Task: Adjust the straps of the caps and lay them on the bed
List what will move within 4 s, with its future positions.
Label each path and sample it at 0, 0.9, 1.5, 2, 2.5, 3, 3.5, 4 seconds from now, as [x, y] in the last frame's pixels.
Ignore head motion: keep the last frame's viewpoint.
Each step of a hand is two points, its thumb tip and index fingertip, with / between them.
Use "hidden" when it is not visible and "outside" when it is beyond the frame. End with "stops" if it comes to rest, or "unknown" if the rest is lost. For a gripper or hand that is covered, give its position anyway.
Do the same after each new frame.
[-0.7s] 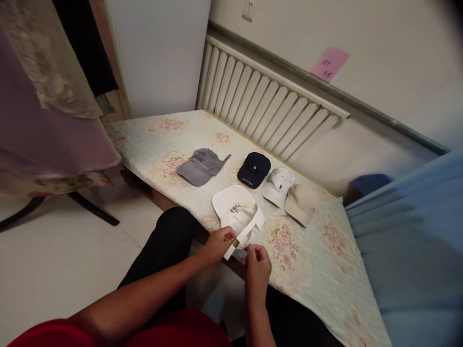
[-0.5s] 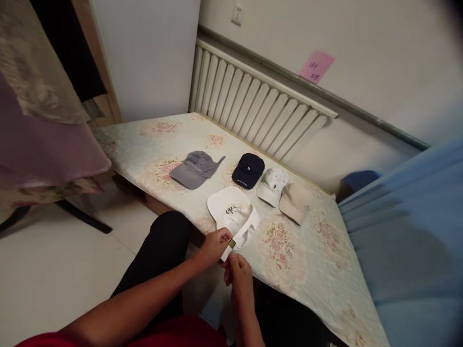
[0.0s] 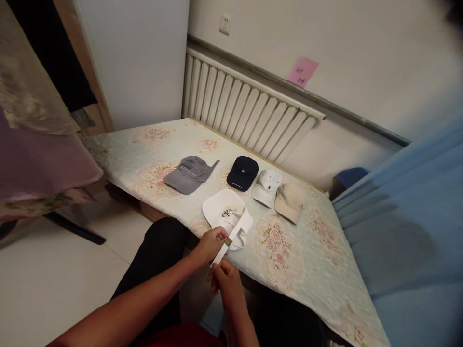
white CK baseball cap: [228, 218] [229, 221] [238, 239] [239, 241] [241, 244] [244, 245] [249, 249] [249, 250]
right hand: [213, 264]/[212, 274] [233, 220]/[235, 228] [237, 233]/[244, 243] [240, 236]/[246, 245] [247, 238]/[250, 244] [252, 246]/[254, 249] [261, 243]/[261, 246] [261, 245]/[262, 248]

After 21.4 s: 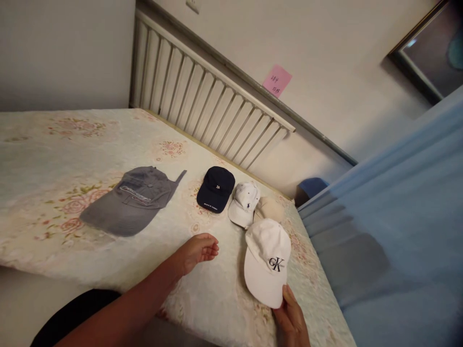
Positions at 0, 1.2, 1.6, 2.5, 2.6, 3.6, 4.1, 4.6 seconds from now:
left hand: [217, 242]/[216, 244] [218, 242]/[216, 244] [218, 243]/[216, 245] [241, 277]/[242, 266] [240, 277]/[243, 267] [203, 244]/[201, 248] [142, 240]/[132, 238] [127, 241]/[118, 241]
right hand: [282, 285]/[278, 276] [274, 279]/[271, 273] [274, 279]/[276, 278] [281, 282]/[278, 278] [281, 283]/[278, 278] unknown

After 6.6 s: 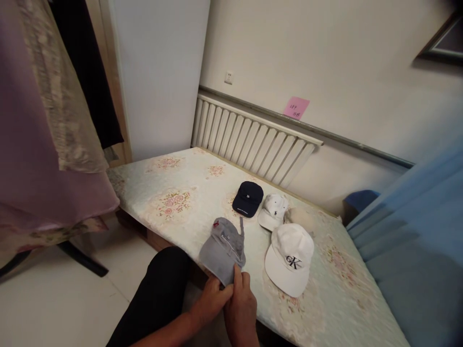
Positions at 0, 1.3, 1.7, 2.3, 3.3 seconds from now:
gray baseball cap: [223, 250] [210, 276] [214, 272] [242, 269] [245, 270]
right hand: [235, 289]/[234, 267] [230, 322]/[229, 289] [228, 314]/[231, 287] [251, 293]/[249, 291] [254, 290]/[253, 291]

